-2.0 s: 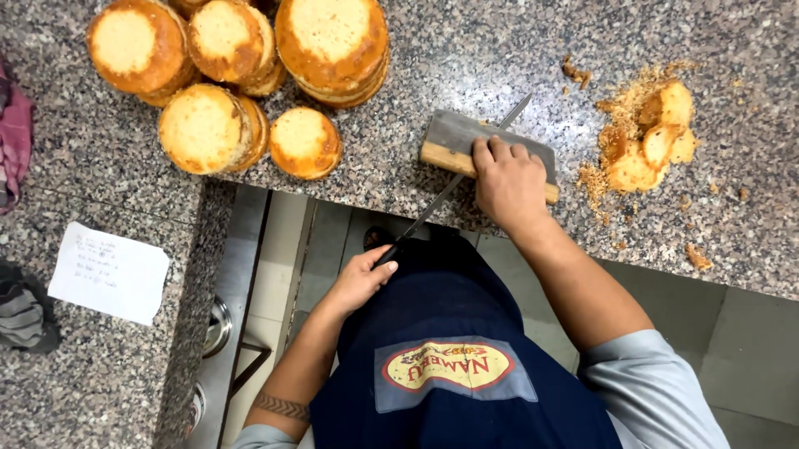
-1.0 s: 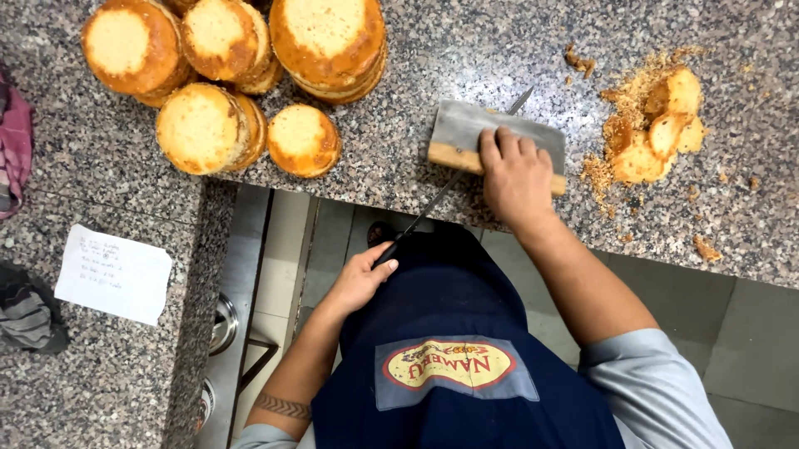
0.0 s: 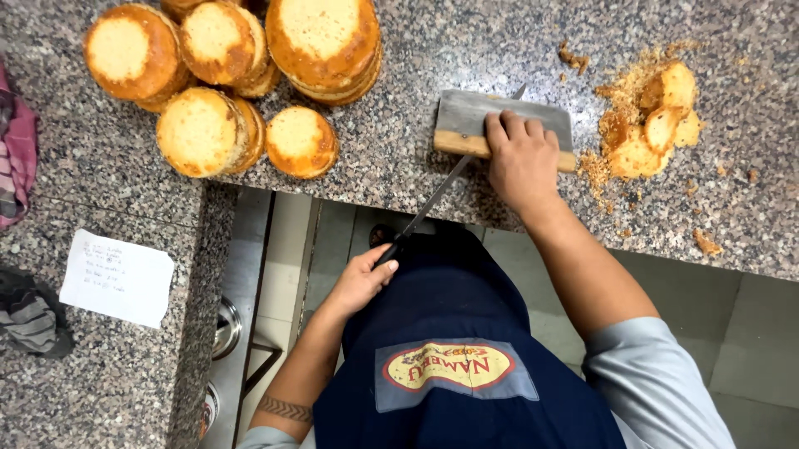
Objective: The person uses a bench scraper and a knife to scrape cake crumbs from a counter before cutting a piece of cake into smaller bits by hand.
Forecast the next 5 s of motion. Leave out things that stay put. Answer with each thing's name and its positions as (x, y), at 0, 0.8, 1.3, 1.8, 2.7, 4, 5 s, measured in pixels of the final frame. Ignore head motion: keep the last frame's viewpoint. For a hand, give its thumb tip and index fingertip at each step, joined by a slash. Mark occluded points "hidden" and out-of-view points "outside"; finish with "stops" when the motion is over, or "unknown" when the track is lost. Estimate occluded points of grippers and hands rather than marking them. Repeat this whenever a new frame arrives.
metal bench scraper with wooden handle: (503, 128) (557, 80) (431, 194) (461, 194) (447, 147) (698, 119) (756, 100)
long serrated knife with black handle: (449, 178) (443, 177) (356, 136) (289, 138) (211, 151) (530, 169) (649, 117)
left hand: (396, 265)/(402, 250) (396, 265)/(386, 265) (352, 257)/(347, 254) (314, 265)/(311, 264) (270, 272)/(268, 272) (496, 246)/(498, 212) (559, 194)/(568, 163)
right hand: (499, 150)/(492, 118) (570, 114)/(565, 95) (457, 194)/(456, 190) (484, 182)/(475, 178) (463, 152)/(453, 147) (713, 166)/(718, 127) outside

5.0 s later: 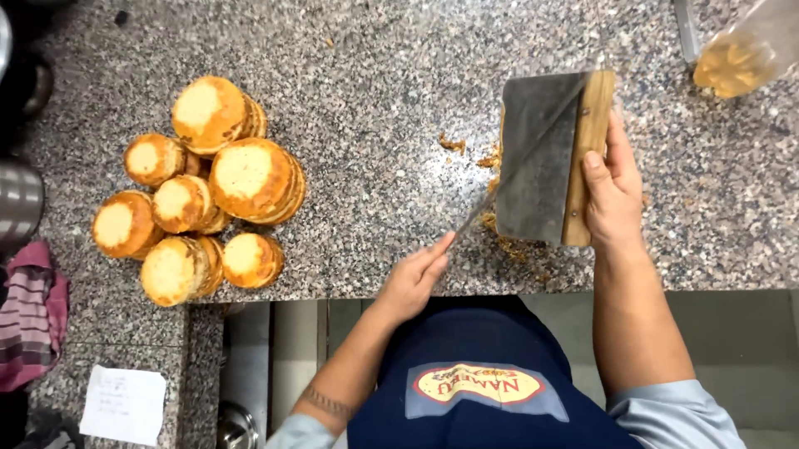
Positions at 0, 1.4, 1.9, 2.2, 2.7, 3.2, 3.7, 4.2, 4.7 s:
metal bench scraper with wooden handle: (554, 157) (573, 146) (582, 143) (583, 141) (592, 136) (597, 118) (613, 97) (590, 120) (556, 151)
long serrated knife with black handle: (499, 185) (470, 179) (481, 186) (480, 186) (484, 195) (486, 202) (480, 212) (448, 169) (467, 228)
left hand: (443, 263)/(449, 235) (420, 279)/(428, 257) (425, 278)/(442, 268) (424, 279)/(444, 273) (427, 282)/(446, 278) (429, 283)/(448, 280) (427, 283)/(441, 284) (411, 274)/(427, 262) (425, 279)/(432, 267)
right hand: (591, 151)/(605, 107) (597, 167)/(604, 133) (602, 173)/(610, 145) (603, 173)/(609, 140) (610, 169)/(618, 138) (615, 157)/(625, 125) (624, 143)/(642, 105) (602, 161)/(616, 128) (582, 163)/(581, 143)

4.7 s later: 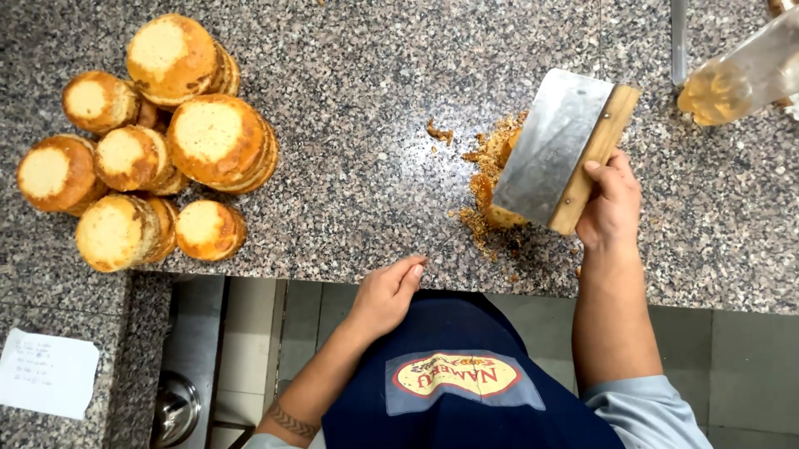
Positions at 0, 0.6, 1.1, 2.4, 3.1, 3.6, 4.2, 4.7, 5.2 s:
metal bench scraper with wooden handle: (566, 150) (554, 155) (544, 161) (540, 118) (539, 150) (493, 176) (697, 180) outside (609, 190)
long serrated knife with black handle: (464, 222) (480, 206) (472, 212) (454, 212) (443, 81) (469, 127) (399, 150) (334, 138) (332, 138)
left hand: (416, 273)/(423, 260) (418, 278)/(424, 272) (418, 275)/(419, 274) (405, 265)/(405, 254) (402, 174)/(407, 177) (432, 206)/(437, 230) (385, 237)/(375, 221) (348, 222)/(338, 211) (354, 223)/(345, 215)
right hand: (592, 165)/(593, 144) (579, 165)/(580, 147) (570, 167)/(570, 151) (576, 123)/(578, 92) (569, 160)/(572, 124) (500, 192)/(505, 171) (726, 187)/(752, 163) outside (617, 194)/(682, 153)

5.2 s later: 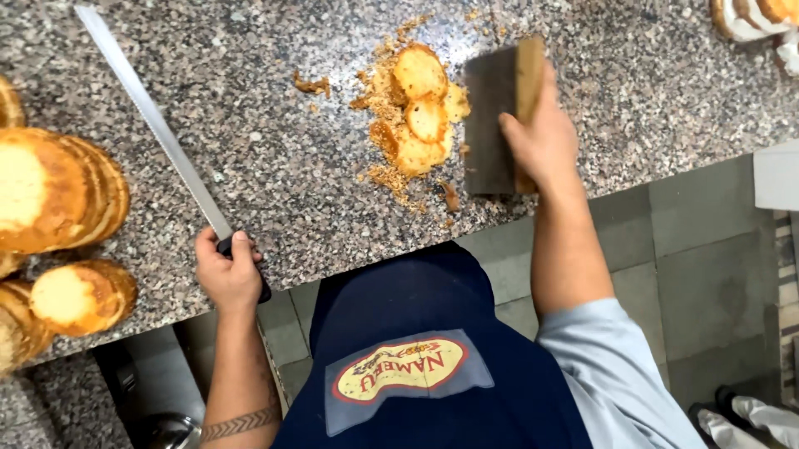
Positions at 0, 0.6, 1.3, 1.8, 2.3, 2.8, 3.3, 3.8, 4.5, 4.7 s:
metal bench scraper with wooden handle: (502, 118) (684, 156) (514, 115) (600, 60) (480, 45) (559, 68) (571, 25) (559, 51) (527, 99) (506, 186)
long serrated knife with black handle: (165, 140) (164, 171) (155, 166) (139, 145) (154, 157) (156, 156) (158, 157) (157, 161) (178, 178) (184, 181)
left hand: (238, 234)/(223, 227) (228, 232)/(210, 226) (221, 230)/(207, 227) (223, 229)/(209, 222) (222, 225)/(207, 217) (224, 225)/(210, 219) (226, 227)/(214, 220) (224, 230)/(212, 224) (229, 229)/(218, 222) (232, 230)/(220, 223)
right hand: (511, 121)/(563, 61) (683, 154)/(755, 122) (525, 119)/(554, 59) (599, 84)/(619, 56) (495, 27)/outside (545, 54)/outside (573, 11)/outside (555, 31)/outside (530, 99)/(553, 52) (533, 185)/(520, 170)

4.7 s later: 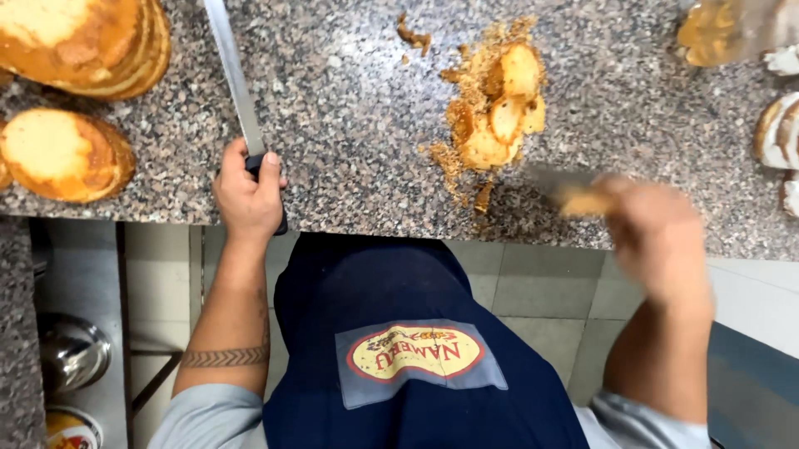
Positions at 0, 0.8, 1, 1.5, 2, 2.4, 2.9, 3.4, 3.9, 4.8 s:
metal bench scraper with wooden handle: (581, 193) (503, 172) (545, 226) (484, 204) (545, 173) (596, 229) (529, 159) (596, 224) (580, 125) (623, 108)
long serrated knife with black handle: (236, 81) (230, 92) (236, 103) (233, 109) (222, 78) (223, 88) (211, 73) (189, 57) (204, 48) (446, 64)
left hand: (271, 153)/(259, 141) (268, 161)/(257, 147) (270, 162)/(257, 148) (267, 162)/(254, 148) (266, 164)/(253, 150) (264, 164)/(251, 151) (259, 167)/(246, 153) (250, 165)/(232, 149) (269, 184)/(251, 160) (382, 198)/(388, 147)
right hand: (609, 200)/(604, 181) (508, 180)/(505, 166) (556, 233)/(542, 215) (484, 214)/(469, 207) (548, 169)/(534, 159) (602, 243)/(584, 234) (526, 173)/(503, 170) (589, 239)/(569, 229) (589, 152)/(604, 126) (656, 122)/(668, 91)

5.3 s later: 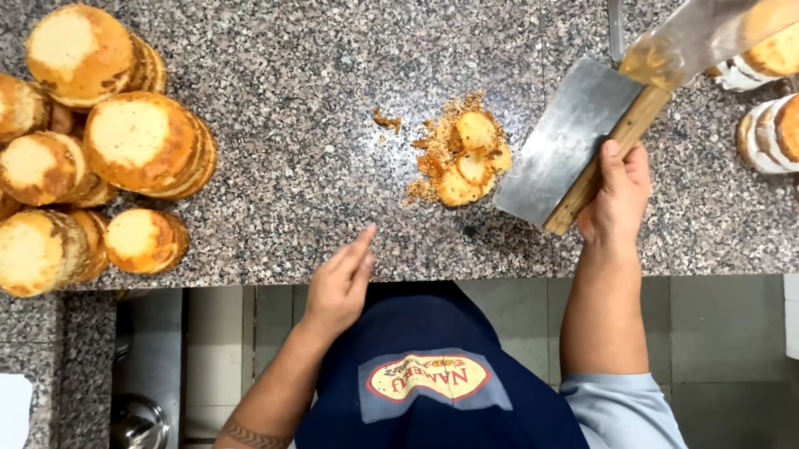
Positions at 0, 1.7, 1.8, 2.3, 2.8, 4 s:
metal bench scraper with wooden handle: (581, 146) (575, 235) (569, 243) (549, 248) (535, 224) (595, 234)
long serrated knife with black handle: hidden (436, 204) (452, 208) (431, 194) (198, 101) (353, 145)
left hand: (372, 259)/(376, 228) (417, 240)/(410, 231) (413, 243)/(407, 234) (380, 256)/(375, 257) (221, 156)/(199, 125) (304, 215)/(309, 178)
right hand: (612, 142)/(614, 130) (587, 214)/(570, 197) (579, 219)/(564, 202) (566, 230)/(549, 225) (566, 211)/(552, 203) (622, 233)/(624, 215)

